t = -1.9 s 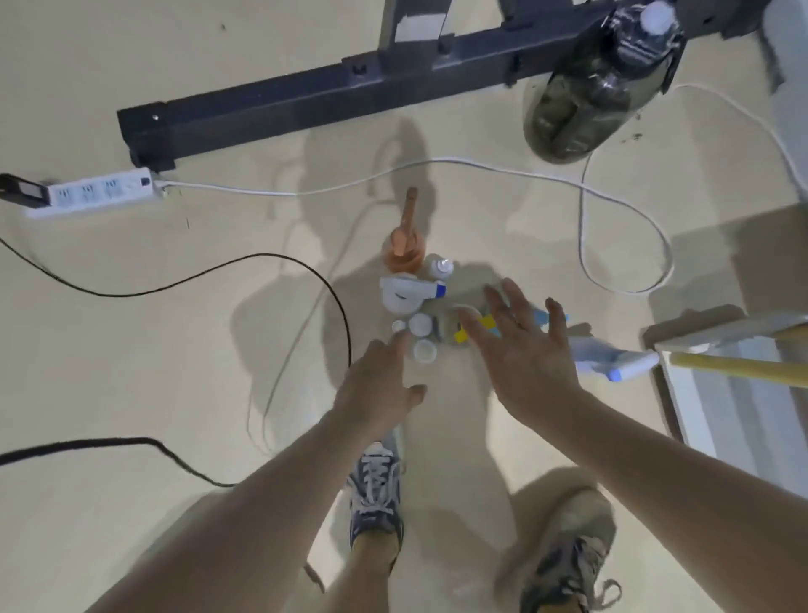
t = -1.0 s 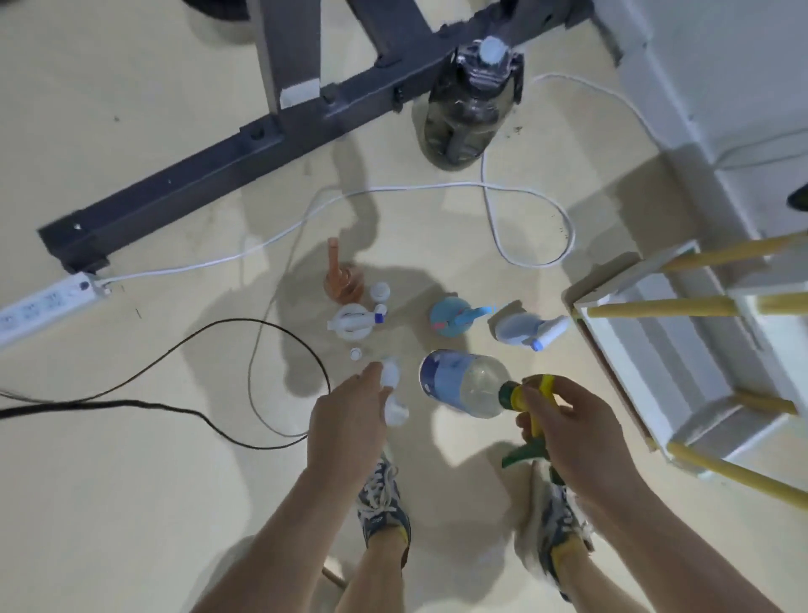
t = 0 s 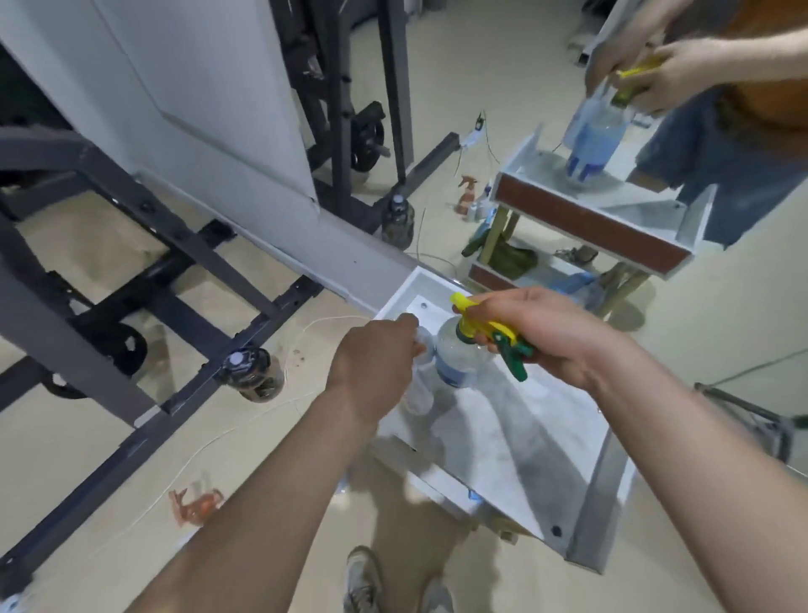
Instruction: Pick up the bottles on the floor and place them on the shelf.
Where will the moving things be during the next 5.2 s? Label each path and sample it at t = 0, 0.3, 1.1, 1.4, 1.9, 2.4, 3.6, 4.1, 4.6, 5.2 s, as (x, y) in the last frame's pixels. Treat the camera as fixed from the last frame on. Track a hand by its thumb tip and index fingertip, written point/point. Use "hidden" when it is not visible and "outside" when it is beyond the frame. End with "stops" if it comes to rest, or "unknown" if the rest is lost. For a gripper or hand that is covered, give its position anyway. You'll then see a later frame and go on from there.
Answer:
white spray bottle with dark blue nozzle: (215, 535) (215, 535) (215, 535) (215, 535) (215, 535) (200, 537) (366, 458) (534, 387) (537, 373) (531, 382)
small white mist bottle: (422, 346) (424, 341) (428, 330) stops
small white mist bottle: (415, 393) (416, 383) (418, 362) stops
small clear bottle with white cap: (208, 515) (208, 515) (208, 515) (208, 515) (208, 515) hidden (487, 461) (581, 403) (577, 419) (577, 419)
left hand: (394, 344)/(403, 337) (406, 360)/(421, 341) (312, 363)/(323, 353) (187, 513)/(197, 497) (200, 540)/(187, 525) (176, 540)/(178, 528) (342, 468)/(318, 449) (559, 394)/(546, 374) (577, 377)/(549, 335) (249, 543)/(262, 535)
right hand: (465, 311)/(457, 320) (487, 316)/(472, 304) (360, 470)/(341, 468) (301, 494)/(291, 496) (228, 504)/(221, 494) (219, 517)/(220, 517) (498, 438)/(490, 453) (589, 390)/(587, 394) (626, 398)/(622, 379) (361, 517)/(360, 500)

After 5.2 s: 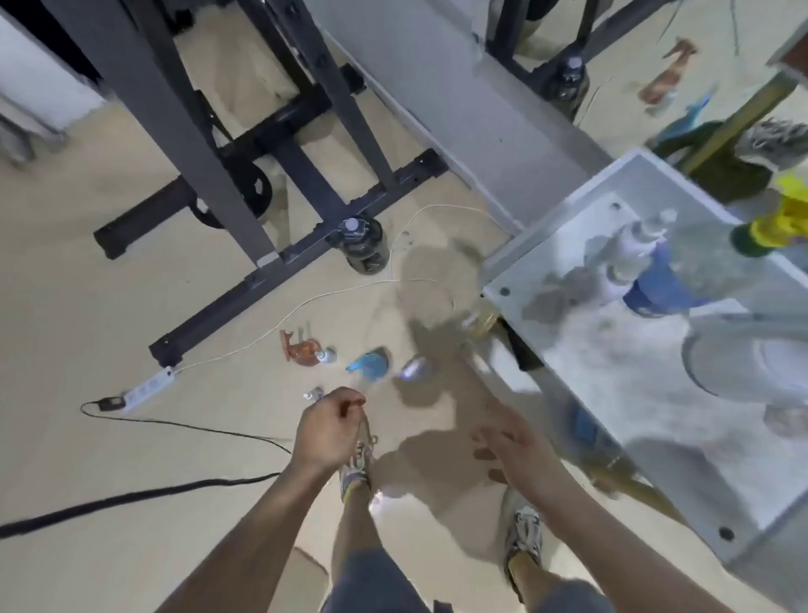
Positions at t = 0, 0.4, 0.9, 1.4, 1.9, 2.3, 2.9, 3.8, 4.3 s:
blue spray bottle with pink trigger: (371, 365) (371, 365) (386, 359) (393, 340) (622, 374) (675, 390) (665, 357) stops
lavender spray bottle with white head: (414, 369) (414, 369) (411, 367) (459, 385) outside outside outside stops
left hand: (355, 409)/(367, 406) (347, 374)/(347, 362) (378, 354)/(378, 353) (377, 330)/(374, 328) (688, 395)/(702, 382) (787, 404)/(779, 393) (474, 383)/(497, 368) (257, 394)/(260, 385) (314, 388)/(312, 384)
right hand: (475, 429)/(473, 410) (394, 395)/(402, 369) (408, 364)/(415, 367) (464, 394)/(461, 397) outside outside outside (301, 357)/(300, 337) (315, 360)/(314, 353)

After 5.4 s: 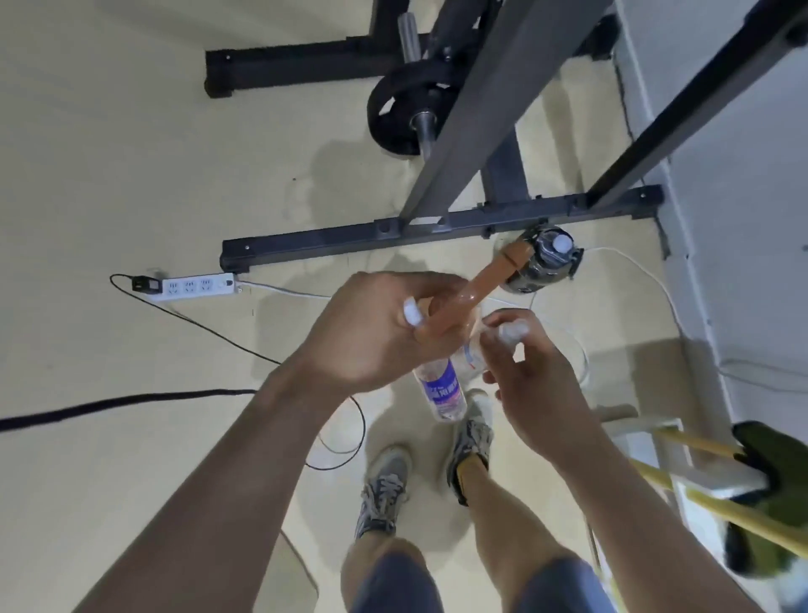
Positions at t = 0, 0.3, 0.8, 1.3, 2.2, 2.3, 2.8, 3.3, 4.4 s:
orange spray bottle: (457, 310) outside hidden hidden outside stops
small white bottle with clear cap: (490, 345) outside hidden outside outside stops
right hand: (485, 332)/(483, 339) outside unknown

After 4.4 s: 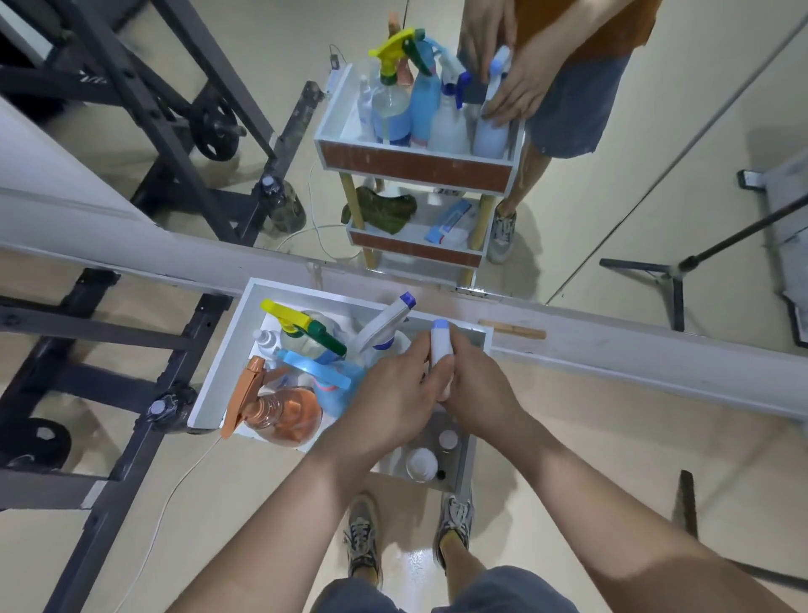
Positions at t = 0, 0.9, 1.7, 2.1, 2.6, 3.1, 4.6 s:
clear spray bottle with yellow and green trigger: (307, 336) (307, 336) (310, 334) (315, 303) (338, 311) (296, 300) (296, 300)
white spray bottle with dark blue nozzle: (383, 341) (413, 343) (388, 325) stops
blue spray bottle with pink trigger: (333, 383) (333, 383) (329, 387) (339, 374) (328, 371) (319, 369) (295, 374)
lavender spray bottle with white head: (441, 363) (459, 349) (437, 347) stops
orange spray bottle: (280, 412) (280, 412) (280, 412) (280, 412) (280, 412) (280, 412) (239, 325)
left hand: (450, 353)/(448, 348) (415, 297)/(398, 285) (298, 335)/(304, 321) (311, 275)/(294, 293) (363, 282)/(337, 303) (284, 358)/(296, 325) (228, 388)/(240, 347)
right hand: (426, 372)/(428, 339) (441, 366)/(466, 304) (315, 366)/(316, 343) (325, 352)/(340, 354) (315, 363)/(338, 380) (312, 357)/(327, 362) (255, 292)/(255, 287)

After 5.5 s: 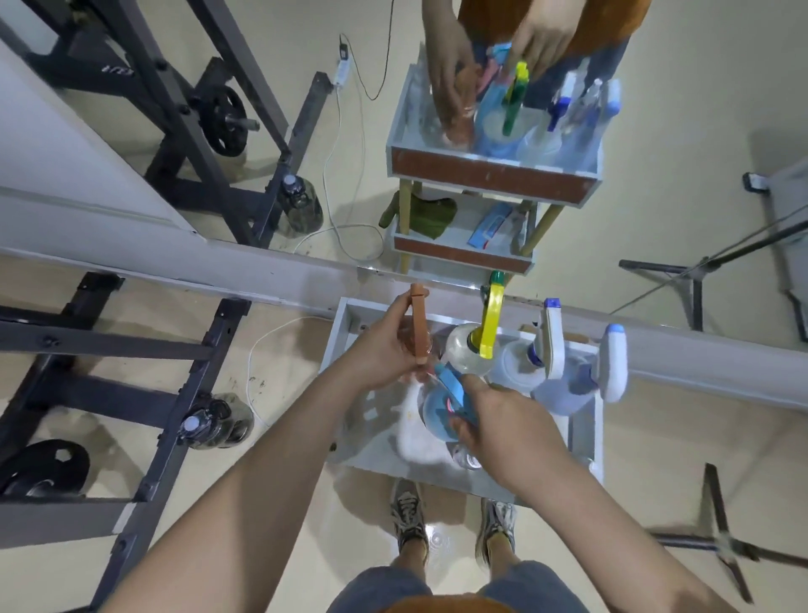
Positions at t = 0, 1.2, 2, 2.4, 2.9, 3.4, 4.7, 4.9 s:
blue spray bottle with pink trigger: (446, 404) (349, 343) (342, 357) (360, 353) (373, 343) (369, 340) (372, 338) (373, 330)
orange spray bottle: (418, 341) (385, 347) (385, 347) (385, 347) (401, 344) (405, 344) (408, 356) (407, 355)
left hand: (434, 363)/(427, 291) (341, 390)/(337, 376) (381, 416)/(366, 389) (371, 377)/(357, 335) (374, 367)/(375, 329) (379, 366)/(375, 293) (376, 366)/(363, 320) (381, 357)/(361, 315)
right hand: (453, 407)/(458, 379) (365, 302)/(384, 315) (335, 341)/(358, 330) (409, 309)/(413, 271) (422, 345)/(434, 357) (426, 336)/(434, 347) (442, 375)/(434, 364) (431, 340)/(422, 332)

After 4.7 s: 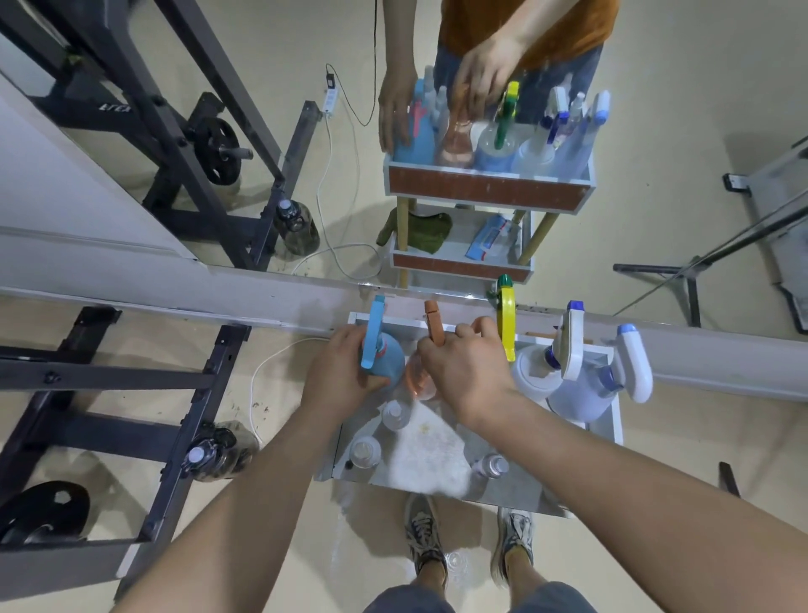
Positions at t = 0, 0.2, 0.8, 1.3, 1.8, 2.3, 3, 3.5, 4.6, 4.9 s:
clear spray bottle with yellow and green trigger: (505, 331) (505, 331) (505, 331) (483, 357) stops
orange spray bottle: (423, 367) (422, 366) (439, 365) (439, 370) (429, 371) stops
small clear bottle with white cap: hidden hidden hidden hidden (621, 483) (596, 465) (606, 467) (619, 456) (608, 450) (611, 448)
small white bottle with clear cap: (566, 496) (566, 496) (566, 496) (566, 496) (566, 496) (561, 489) (548, 461) (545, 460) (566, 443) (566, 443)
left hand: (389, 380)/(373, 335) (393, 371)/(371, 330) (444, 349)/(428, 357) (446, 354)/(437, 352) (479, 457)/(492, 451) (609, 509)/(609, 494) (568, 465)/(566, 466) (560, 458)/(558, 471) (591, 437)/(598, 434) (589, 440)/(595, 440)
right hand: (458, 384)/(450, 373) (445, 350)/(435, 342) (525, 382)/(521, 368) (508, 364)/(491, 318) (659, 425)/(644, 408) (596, 483)/(597, 446) (602, 472)/(600, 460) (621, 451)/(623, 453) (602, 450)/(612, 456) (607, 450)/(615, 452)

